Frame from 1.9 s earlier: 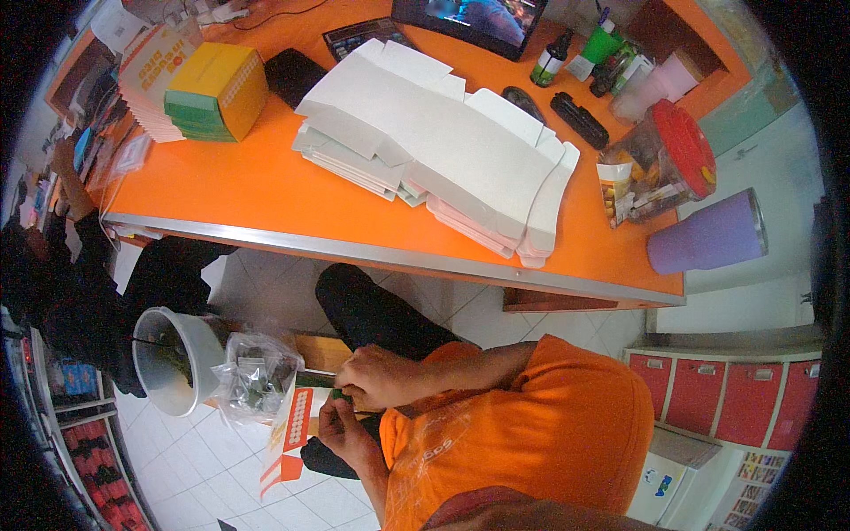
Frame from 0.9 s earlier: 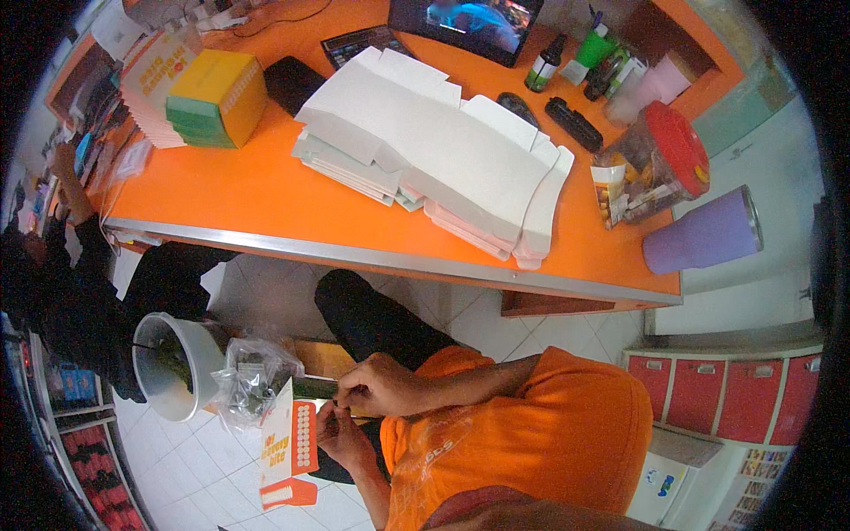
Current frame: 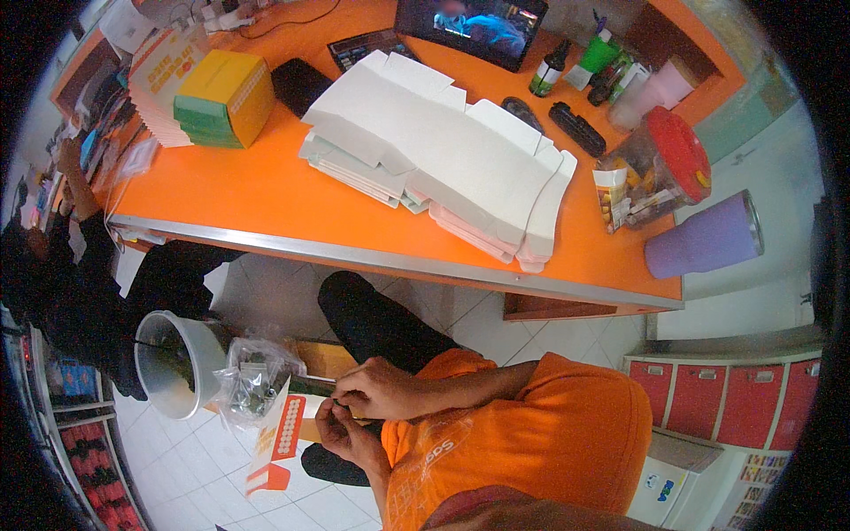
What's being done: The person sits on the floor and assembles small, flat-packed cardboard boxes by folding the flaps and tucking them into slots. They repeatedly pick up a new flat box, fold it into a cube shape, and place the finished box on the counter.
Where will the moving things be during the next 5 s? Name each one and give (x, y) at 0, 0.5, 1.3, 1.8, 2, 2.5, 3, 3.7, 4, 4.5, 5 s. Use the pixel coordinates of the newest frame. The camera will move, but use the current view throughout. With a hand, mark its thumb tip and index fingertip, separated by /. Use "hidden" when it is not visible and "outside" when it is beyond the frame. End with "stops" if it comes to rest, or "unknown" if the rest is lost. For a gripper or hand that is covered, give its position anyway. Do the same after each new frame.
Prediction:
yellow, green and orange cardboard clamshell box: (290, 418) (284, 406) (310, 384) (318, 406) (317, 393) (301, 391) (298, 391) (312, 393) (315, 392) (302, 398) (298, 409)
left hand: (337, 405)/(335, 401) (336, 408)/(324, 400) (291, 418)/(295, 398) (307, 420)/(294, 407) (312, 414)/(303, 411) (299, 415)/(293, 412) (279, 425)/(291, 416) (325, 390)/(320, 392) (327, 393)/(325, 390) (311, 400)/(299, 385) (312, 390)/(301, 379)
right hand: (344, 405)/(341, 397) (340, 414)/(340, 406) (348, 429)/(318, 408) (348, 395)/(325, 385) (345, 392)/(326, 380) (340, 399)/(322, 390) (334, 404)/(311, 397) (338, 384)/(336, 377) (342, 391)/(335, 385) (333, 406)/(328, 401) (333, 420)/(319, 388)

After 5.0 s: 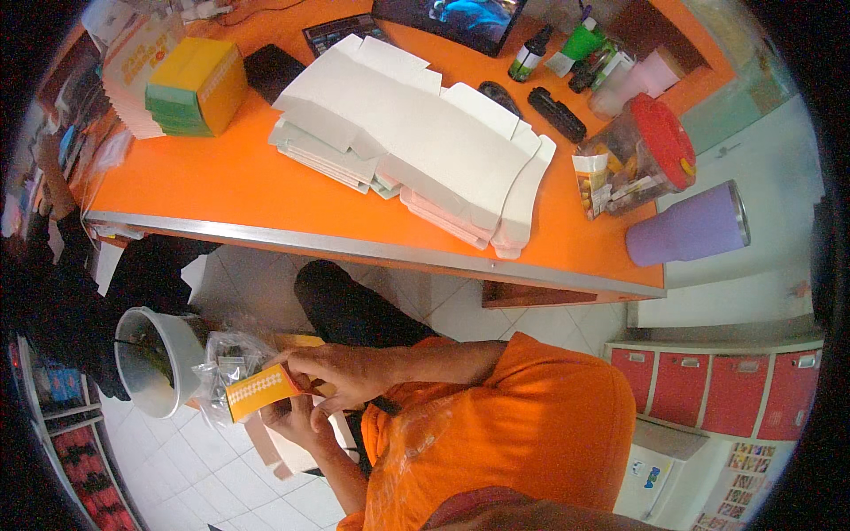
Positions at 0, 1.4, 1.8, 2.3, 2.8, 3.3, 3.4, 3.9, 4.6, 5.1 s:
yellow, green and orange cardboard clamshell box: (275, 402) (283, 393) (289, 379) (271, 395) (257, 399) (272, 378) (274, 379) (323, 427) (335, 409) (325, 398)
left hand: (288, 382)/(278, 371) (313, 396)/(316, 389) (316, 388)/(320, 385) (301, 398)/(275, 393) (328, 392)/(287, 385) (349, 406)/(334, 398) (349, 407)/(338, 399) (398, 416)/(384, 409) (386, 414)/(399, 419) (376, 403)/(386, 402)
right hand: (310, 413)/(295, 380) (324, 389)/(315, 383) (324, 387)/(319, 381) (309, 407)/(311, 388) (303, 399)/(285, 366) (321, 365)/(303, 347) (322, 364)/(310, 349) (374, 403)/(368, 402) (393, 406)/(389, 401) (380, 399)/(373, 390)

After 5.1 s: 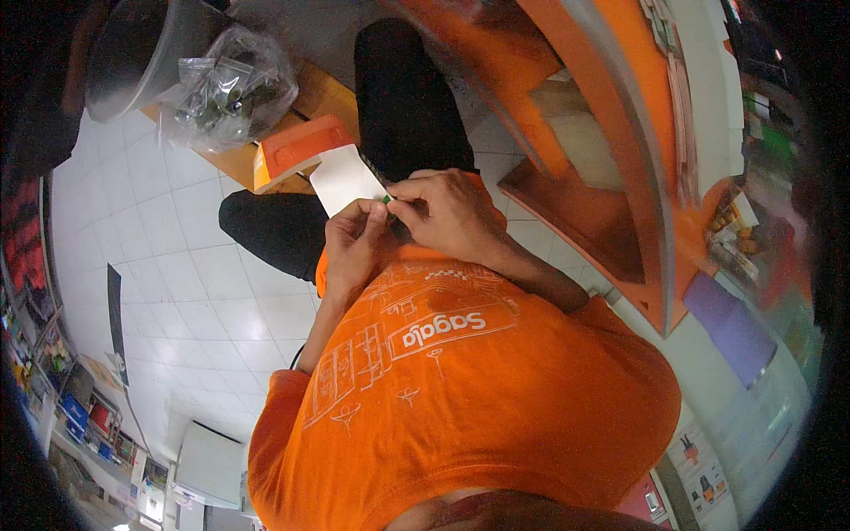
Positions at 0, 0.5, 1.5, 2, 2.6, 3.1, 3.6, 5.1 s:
yellow, green and orange cardboard clamshell box: (325, 166) (297, 178) (331, 139) (358, 193) (352, 182) (334, 183) (309, 162) (371, 212)
left hand: (381, 208)/(391, 213) (365, 211)/(357, 207) (241, 170)/(260, 139) (290, 145)/(299, 134) (343, 151)/(338, 142) (332, 156)/(333, 152) (324, 164)/(313, 136) (295, 131)/(315, 128)
right hand: (396, 207)/(392, 191) (368, 222)/(374, 204) (356, 207)/(348, 143) (371, 148)/(353, 121) (385, 142)/(383, 127) (365, 159)/(361, 145) (338, 207)/(377, 150) (374, 105)/(363, 103)

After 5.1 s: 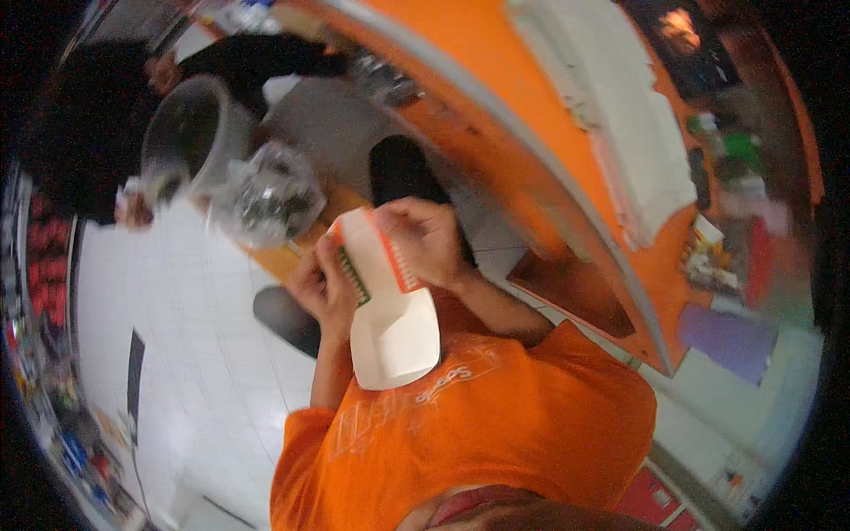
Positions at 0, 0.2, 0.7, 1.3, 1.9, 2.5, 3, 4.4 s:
yellow, green and orange cardboard clamshell box: (382, 299) (371, 291) (359, 290) (381, 313) (391, 161) outside outside outside
left hand: (324, 238)/(339, 237) (299, 240)/(319, 239) (319, 277)/(307, 269) (354, 294)/(343, 275) (355, 182)/(322, 125) (385, 245)/(341, 190) (362, 251)/(346, 227) (372, 247)/(367, 230)
right hand: (379, 219)/(372, 218) (375, 239)/(370, 243) (381, 272)/(373, 260) (394, 290)/(384, 262) (447, 249)/(389, 168) outside outside (522, 33)/(570, 31)

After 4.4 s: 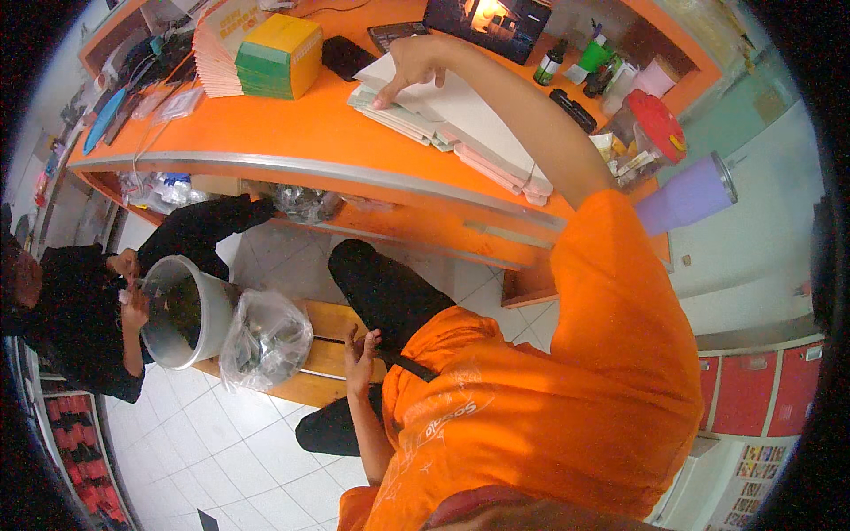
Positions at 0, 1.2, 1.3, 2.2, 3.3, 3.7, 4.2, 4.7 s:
printed cardboard clamshell box, white inside: (465, 117) (340, 70) (303, 176) (300, 338) (328, 381) (310, 383) (298, 366) (319, 332)
left hand: (369, 335)/(358, 325) (280, 345)/(274, 334) (218, 396)/(227, 383) (303, 350)/(303, 347) (350, 368)/(339, 366) (338, 379)/(327, 376) (349, 366)/(337, 361) (386, 355)/(349, 329)
right hand: (381, 107)/(414, 80) (387, 134)/(364, 114) (337, 291)/(312, 280) (342, 332)/(328, 318) (357, 341)/(353, 337) (357, 348)/(358, 344) (355, 345)/(367, 328) (351, 333)/(338, 308)

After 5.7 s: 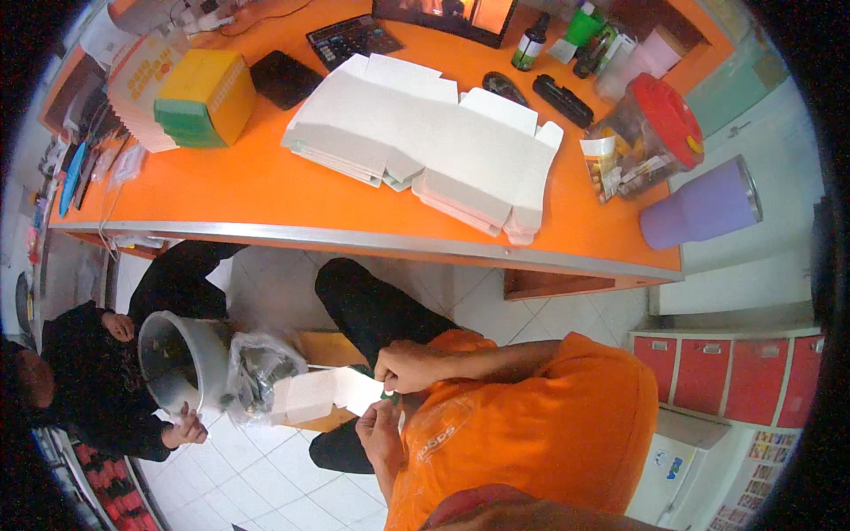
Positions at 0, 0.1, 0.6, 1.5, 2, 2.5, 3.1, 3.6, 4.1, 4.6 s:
printed cardboard clamshell box, white inside: (332, 393) (330, 395) (327, 391) (347, 404) (345, 395) (335, 406) (291, 402) (310, 386) (302, 387) (275, 392)
left hand: (384, 403)/(392, 403) (383, 402)/(392, 403) (376, 399)/(383, 402) (392, 412)/(401, 415) (389, 407)/(392, 405) (383, 407)/(385, 398) (335, 400)/(318, 388) (318, 406)/(288, 392) (294, 415)/(294, 397) (297, 415)/(286, 410)
right hand: (388, 386)/(383, 386) (388, 387)/(386, 385) (384, 390)/(379, 382) (396, 406)/(390, 394) (392, 405)/(388, 395) (381, 411)/(379, 387) (340, 407)/(326, 374) (344, 388)/(321, 382) (336, 384)/(313, 378) (327, 392)/(310, 388)

